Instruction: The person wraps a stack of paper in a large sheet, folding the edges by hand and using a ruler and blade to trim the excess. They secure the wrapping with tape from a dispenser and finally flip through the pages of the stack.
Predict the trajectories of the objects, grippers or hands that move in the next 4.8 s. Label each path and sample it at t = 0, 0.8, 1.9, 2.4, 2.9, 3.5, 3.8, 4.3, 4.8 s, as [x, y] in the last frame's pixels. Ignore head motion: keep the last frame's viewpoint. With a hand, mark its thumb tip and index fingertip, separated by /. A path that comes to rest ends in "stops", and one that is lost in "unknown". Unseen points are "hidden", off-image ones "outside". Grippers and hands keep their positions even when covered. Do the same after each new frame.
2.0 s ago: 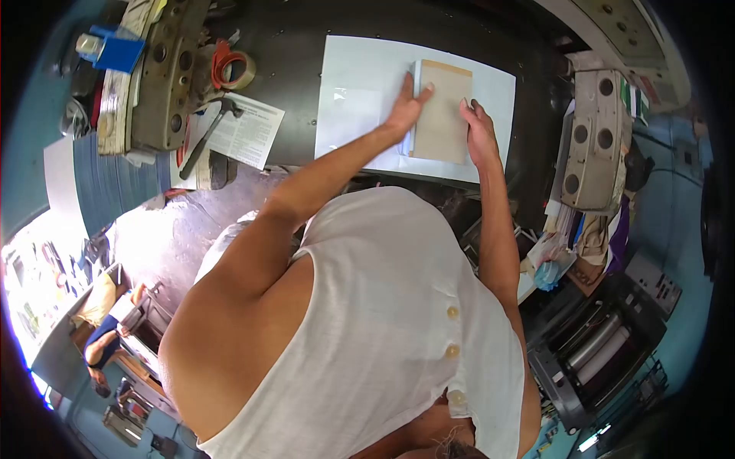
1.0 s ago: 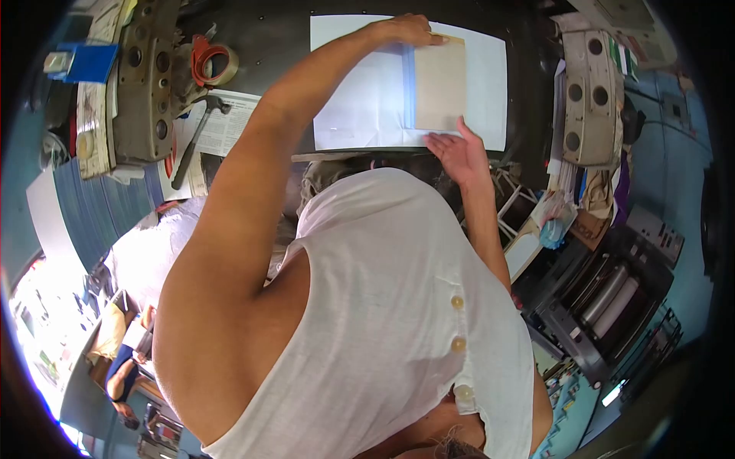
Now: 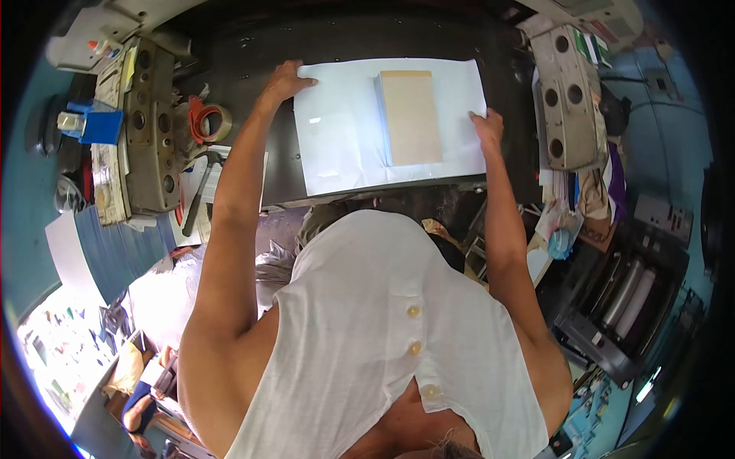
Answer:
tan-covered paper stack: [409, 117] [376, 96] stops
large glossy white wrapping sheet: [388, 124] [369, 117] [371, 132] stops
left hand: [315, 84]/[302, 72] [336, 201]/[330, 205] [349, 205]/[356, 186] [351, 201]/[352, 193] [385, 207]/[385, 191] [387, 201]/[389, 186] [397, 204]/[397, 181] [405, 199]/[404, 178] [401, 192]/[403, 176]
right hand: [468, 112]/[485, 111] [357, 26]/[351, 20] [413, 202]/[406, 179] [413, 200]/[413, 189] [412, 198]/[414, 187] [426, 190]/[427, 186] [419, 189]/[421, 176] [414, 188]/[419, 170] [413, 187]/[417, 168]

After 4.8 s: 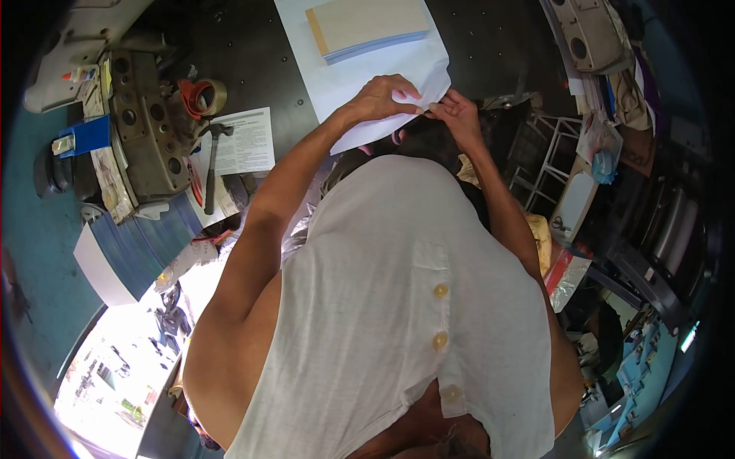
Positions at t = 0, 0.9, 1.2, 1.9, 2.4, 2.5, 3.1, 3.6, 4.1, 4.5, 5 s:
large glossy white wrapping sheet: [370, 61] [362, 44] [355, 22] [357, 20] [363, 37] stops
left hand: [417, 113]/[416, 97] outside [329, 5]/[329, 0] [313, 72]/[311, 65] [329, 76]/[298, 30] [330, 74]/[299, 20] [330, 72]/[303, 21] [328, 80]/[291, 33] [346, 44]/[321, 48] [350, 58]/[332, 41] [372, 149]/[364, 117]
right hand: [430, 105]/[431, 87] [434, 22]/[433, 19] outside [452, 109]/[441, 96] [420, 46]/outside [418, 42]/outside [419, 52]/outside [429, 44]/outside [397, 12]/[396, 12] [398, 16]/[397, 16] [438, 127]/[418, 98]

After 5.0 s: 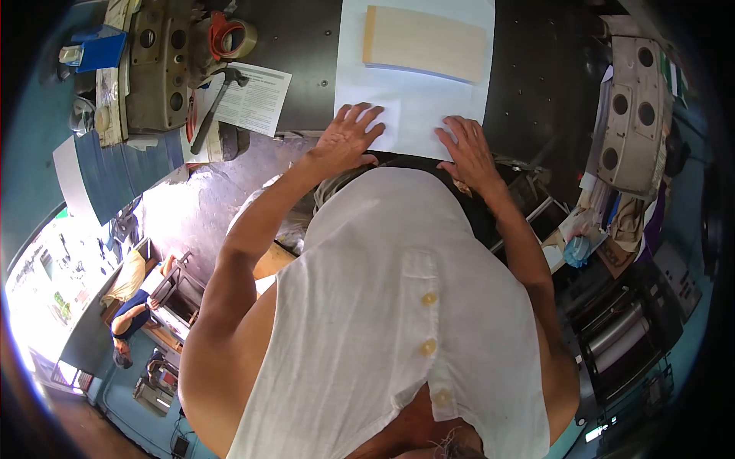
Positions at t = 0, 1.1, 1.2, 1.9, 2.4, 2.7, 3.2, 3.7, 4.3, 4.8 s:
left hand: [374, 159]/[381, 127] [379, 149]/[382, 130] [379, 150]/[383, 130] [379, 150]/[385, 130] [439, 150]/[437, 130] [480, 152]/[468, 146] [473, 146]/[468, 143] [474, 147]/[467, 143] [470, 150]/[471, 141] [490, 142]/[504, 119]
right hand: [444, 164]/[440, 132] [453, 148]/[453, 147] [453, 149]/[453, 148] [480, 162]/[476, 162] [475, 158]/[474, 153] [468, 157]/[469, 150] [459, 156]/[470, 152] [456, 156]/[471, 152] [459, 154]/[477, 151] [477, 146]/[485, 128]

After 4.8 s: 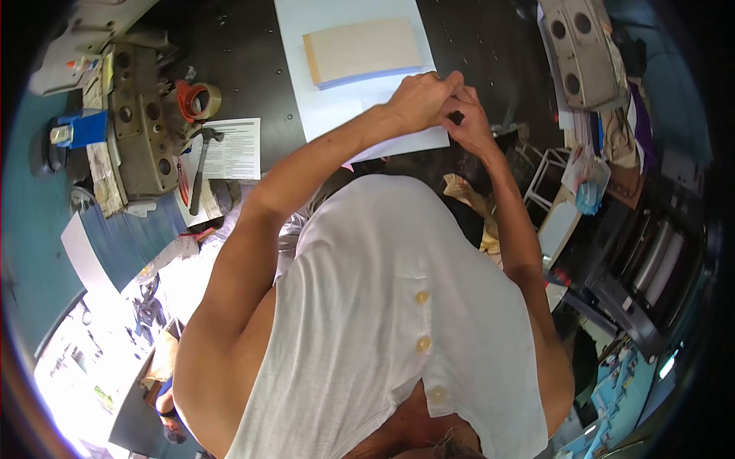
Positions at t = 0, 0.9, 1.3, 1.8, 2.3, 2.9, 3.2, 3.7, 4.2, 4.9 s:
large glossy white wrapping sheet: [363, 73] [357, 55] [357, 55] [357, 53] [355, 53] [353, 53] [354, 50] [347, 52] [349, 50] [358, 48]
left hand: [449, 112]/[452, 86] [337, 45]/[332, 37] [336, 42]/[332, 38] [336, 40]/[334, 37] [335, 39]/[332, 36] [334, 32]/[328, 33] [351, 58]/[350, 49] [287, 99]/[302, 77] [362, 92]/[358, 73] [367, 83]/[360, 71]
right hand: [442, 123]/[442, 104] [395, 32]/[396, 22] [392, 27]/[395, 24] [391, 22]/[389, 19] [380, 31]/[375, 17] [367, 80]/[350, 45] [371, 77]/[351, 44] [370, 77]/[351, 42] [375, 77]/[354, 45] outside

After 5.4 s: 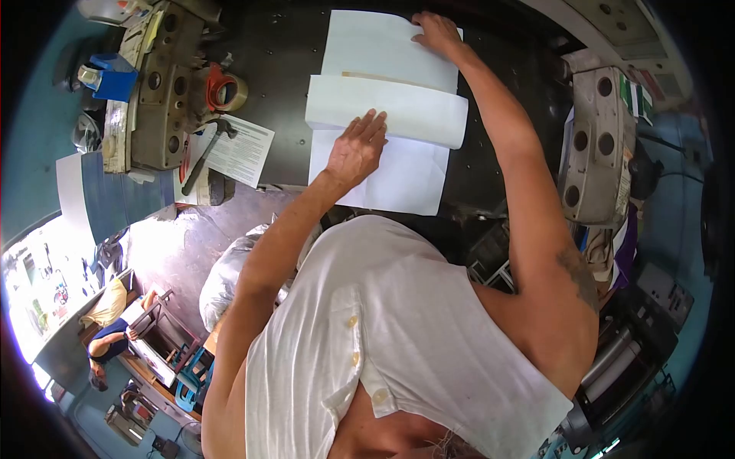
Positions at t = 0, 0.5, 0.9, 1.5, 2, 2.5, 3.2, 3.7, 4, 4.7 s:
large glossy white wrapping sheet: [389, 106] [390, 103] [389, 101] [388, 103] [379, 93] [383, 101] [389, 106] [388, 111] [384, 123] [385, 101]
left hand: [381, 142]/[383, 128] [382, 142]/[382, 128] [382, 142]/[381, 129] [381, 142]/[381, 130] [386, 146]/[387, 125] [385, 147]/[382, 134] [357, 99]/[348, 67] [300, 143]/[291, 131] [327, 201]/[335, 202] [283, 183]/[294, 171]
right hand: [416, 39]/[415, 24] [413, 32]/[417, 19] [415, 30]/[415, 21] [417, 30]/[413, 28] [413, 105]/[408, 103] [407, 136]/[405, 135] [428, 92]/[438, 66] [439, 175]/[437, 161] [407, 232]/[406, 195] [403, 105]/[414, 89]

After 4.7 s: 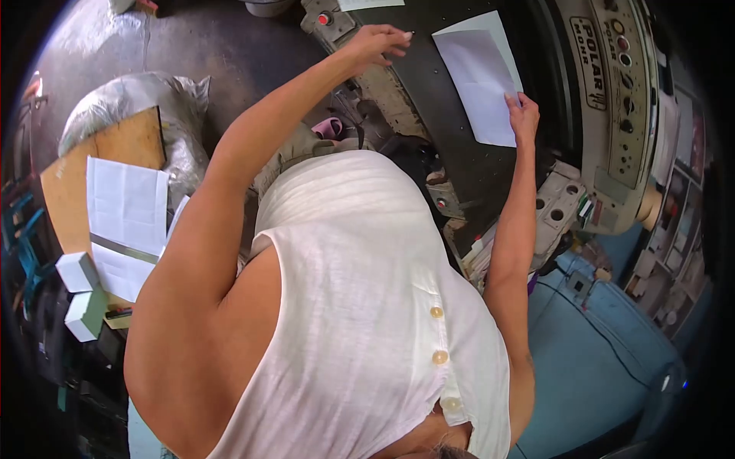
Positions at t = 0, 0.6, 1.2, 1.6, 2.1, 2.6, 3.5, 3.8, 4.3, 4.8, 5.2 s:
tan-covered paper stack: [478, 82] [478, 82] [478, 82] [474, 80] [460, 81] [467, 86] [494, 76] stops
large glossy white wrapping sheet: [480, 78] [469, 82] [446, 83] [429, 76] [439, 79] [449, 85] [458, 81] stops
long metal ruler: hidden hidden hidden hidden hidden hidden [471, 208] [494, 206] [450, 104] stops
small dark cutting blade: hidden hidden hidden hidden hidden hidden [452, 23] [442, 41] [424, 27] [410, 30] [407, 28]
left hand: [410, 35]/[406, 39] [385, 50]/[384, 69] [401, 86]/[389, 88] [392, 50]/[384, 55] [490, 31]/[475, 27] [486, 33]/[480, 29] [454, 30]/[456, 22] [445, 46]/[457, 42] [427, 36]/[435, 27] [412, 41]/[421, 36] [410, 41]/[419, 36]
right hand: [506, 93]/[511, 93] [447, 139]/[451, 128] [476, 162]/[480, 162] [484, 147]/[488, 148] [503, 102]/[501, 108] [507, 106]/[507, 107] [458, 211]/[453, 215] [467, 245]/[464, 245] [466, 166]/[463, 167] [472, 162]/[479, 158] [473, 162]/[479, 159]

